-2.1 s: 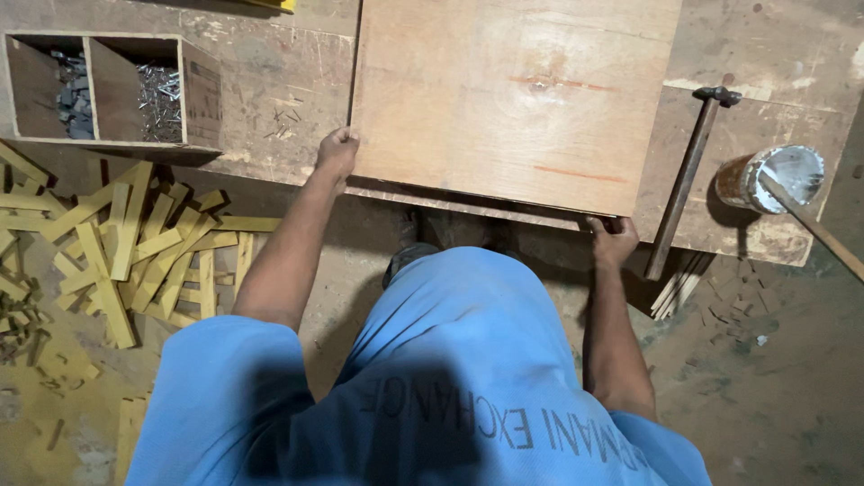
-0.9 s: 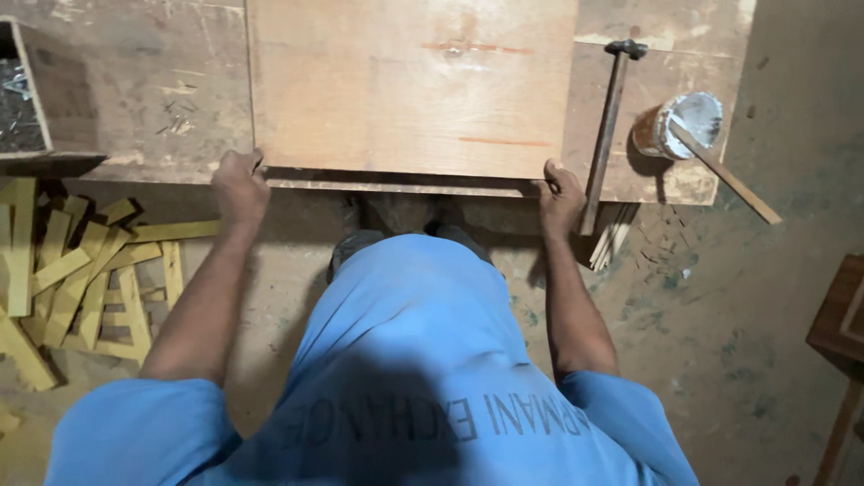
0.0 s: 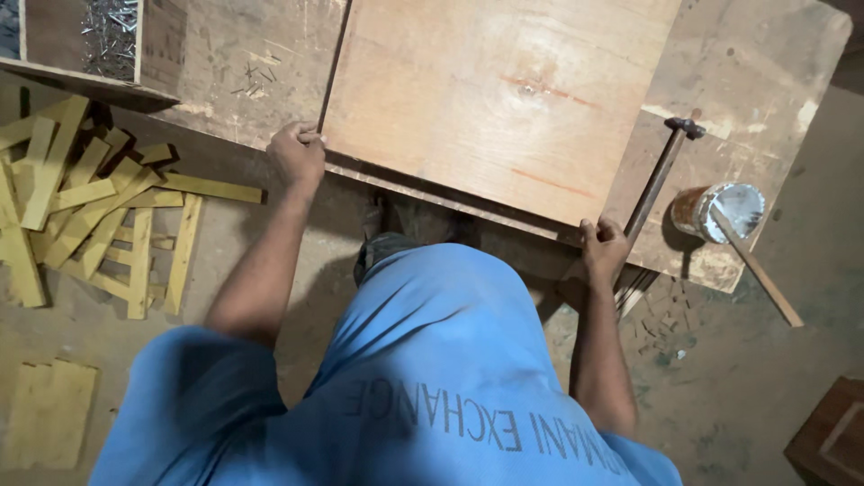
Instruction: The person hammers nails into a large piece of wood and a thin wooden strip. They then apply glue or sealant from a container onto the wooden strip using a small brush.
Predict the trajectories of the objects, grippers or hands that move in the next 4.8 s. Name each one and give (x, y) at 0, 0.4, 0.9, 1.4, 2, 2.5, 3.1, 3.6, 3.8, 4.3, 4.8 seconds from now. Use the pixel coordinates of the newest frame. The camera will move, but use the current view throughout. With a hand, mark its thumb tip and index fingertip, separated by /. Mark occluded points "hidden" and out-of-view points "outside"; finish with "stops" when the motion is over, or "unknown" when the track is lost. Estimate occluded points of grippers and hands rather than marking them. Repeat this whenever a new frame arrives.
wooden-handled hammer: (651, 197) (651, 197) (648, 198) (656, 192) (413, 232) (390, 235) (374, 218) (353, 207) (345, 200) stops
large plywood board: (491, 92) (491, 88) (494, 87) (493, 96) (445, 147) stops
small metal nail: hidden hidden hidden hidden hidden (288, 110) (335, 133) stops
left hand: (321, 138)/(314, 125) (321, 138)/(315, 129) (312, 142)/(298, 132) (310, 151)/(315, 146) (231, 94)/(229, 80) (284, 108)/(290, 100) (327, 130)/(330, 127) (327, 133)/(330, 130) (333, 134)/(331, 133) stops
right hand: (585, 220)/(594, 217) (587, 217)/(598, 210) (614, 238)/(642, 235) (594, 248)/(600, 244) (413, 286)/(415, 292) (389, 289)/(393, 299) (379, 284)/(382, 287) (372, 268)/(378, 270) (366, 260)/(373, 262) stops

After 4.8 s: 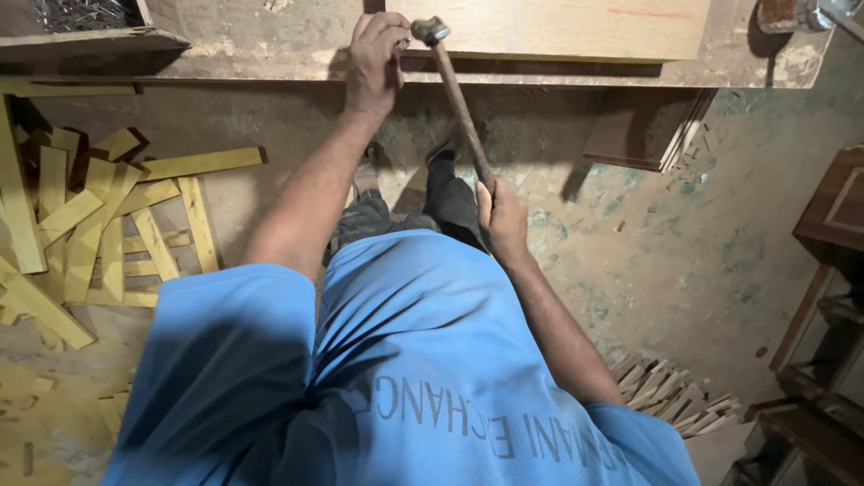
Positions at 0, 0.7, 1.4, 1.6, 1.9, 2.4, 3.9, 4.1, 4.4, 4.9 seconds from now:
wooden-handled hammer: (462, 112) (467, 114) (493, 89) (480, 72) (425, 40) (409, 48) (482, 122) (474, 123) (461, 127) (487, 93)
left hand: (406, 36)/(408, 39) (399, 36)/(408, 35) (387, 32)/(371, 12) (388, 29)/(370, 9) (389, 19)/(359, 2) (385, 28)/(362, 12) unknown
right hand: (479, 183)/(485, 183) (481, 182)/(488, 184) (506, 172)/(504, 178) (503, 157)/(505, 148) (481, 111)/(481, 70) (465, 112)/(460, 70) (508, 153)/(521, 136) (502, 158)/(518, 152) (488, 183)/(497, 182) (497, 168)/(494, 180)

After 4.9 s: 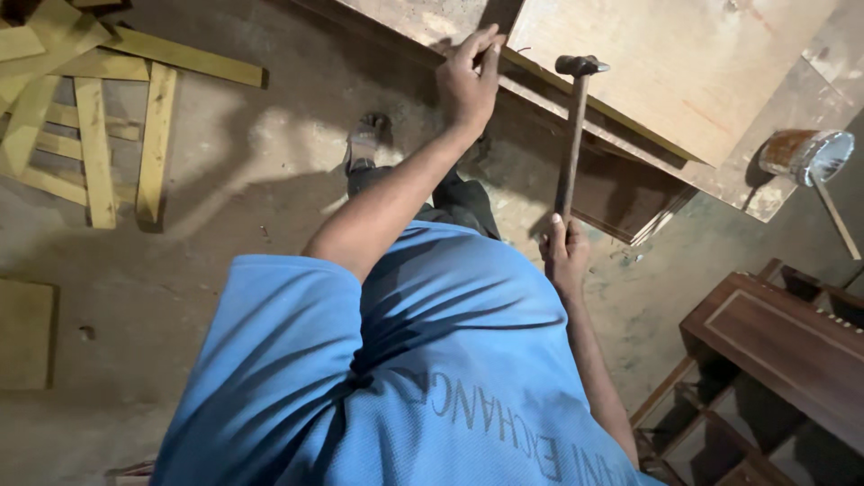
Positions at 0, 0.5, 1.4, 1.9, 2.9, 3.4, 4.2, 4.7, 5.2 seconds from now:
wooden-handled hammer: (571, 146) (543, 154) (562, 146) (611, 174) (526, 152) (568, 165) (583, 165) (607, 170) (625, 164)
small metal nail: hidden hidden hidden hidden hidden hidden outside (579, 106) (606, 107)
left hand: (495, 46)/(492, 26) (502, 55)/(501, 48) (495, 57)/(490, 51) (495, 56)/(487, 46) (492, 54)/(485, 41) outside outside (545, 89)/(552, 84) (583, 84)/(576, 86)
right hand: (554, 216)/(546, 225) (530, 218)/(523, 229) (542, 230)/(543, 223) (556, 238)/(552, 238) (515, 211)/(520, 218) (538, 220)/(535, 227) (571, 223)/(568, 229) (598, 230)/(588, 242) (614, 231)/(601, 242)

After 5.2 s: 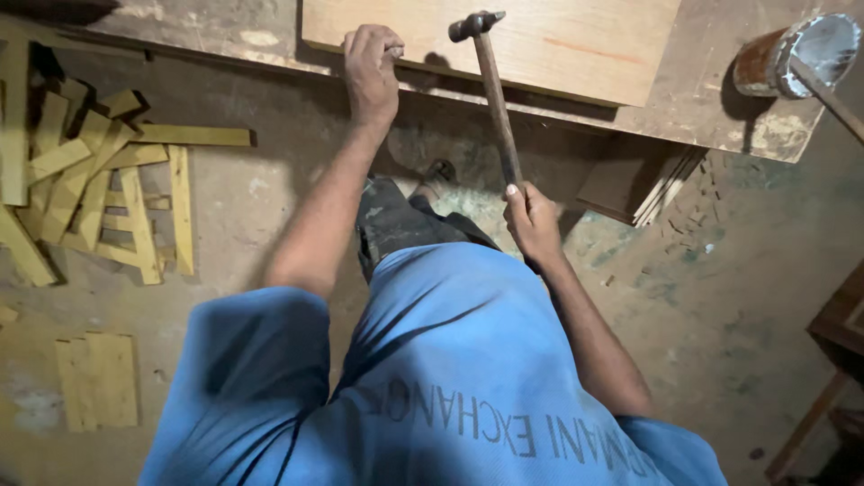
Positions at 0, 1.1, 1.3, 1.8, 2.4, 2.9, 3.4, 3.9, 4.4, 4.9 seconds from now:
wooden-handled hammer: (498, 111) (471, 104) (471, 110) (473, 113) (482, 139) (482, 137) (487, 133) (472, 99) (506, 104) (586, 185)
left hand: (398, 41)/(397, 45) (400, 43)/(402, 47) (403, 43)/(405, 47) (397, 54)/(399, 50) (402, 55)/(391, 37) (397, 56)/(388, 44) (386, 44)/(386, 43) (385, 52)/(386, 46) (383, 47)/(386, 44) (382, 54)/(382, 44)
right hand: (513, 187)/(508, 204) (496, 181)/(501, 179) (494, 180)/(500, 178) (497, 179)/(509, 184) (514, 189)/(529, 189) (516, 186)/(529, 180) (514, 168)/(528, 145) (506, 173)/(509, 179) (511, 185)/(513, 187) (508, 174)/(513, 174)

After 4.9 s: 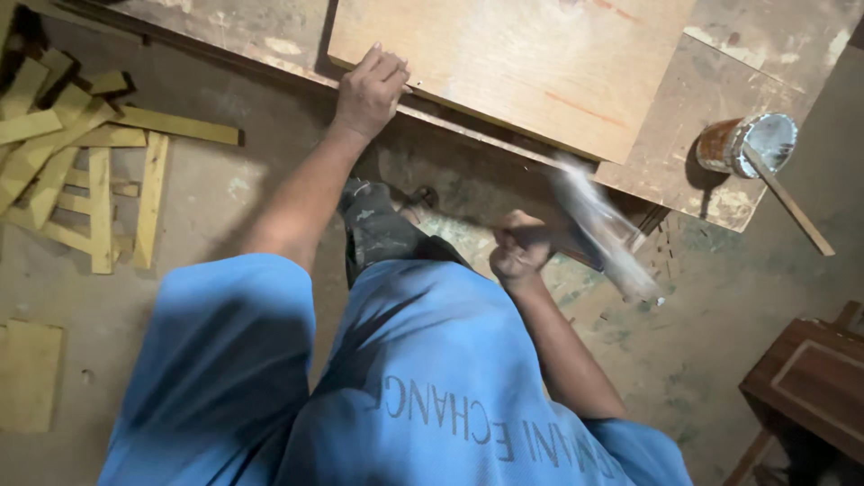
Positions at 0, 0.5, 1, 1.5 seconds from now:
wooden-handled hammer: (567, 236) (467, 151) (473, 160) (473, 161)
left hand: (402, 84)/(404, 76) (397, 86)/(402, 74) (268, 7)/(263, 1) outside
right hand: (500, 214)/(503, 215) (481, 211)/(494, 219) (472, 221)/(479, 228) (467, 226)/(466, 231)

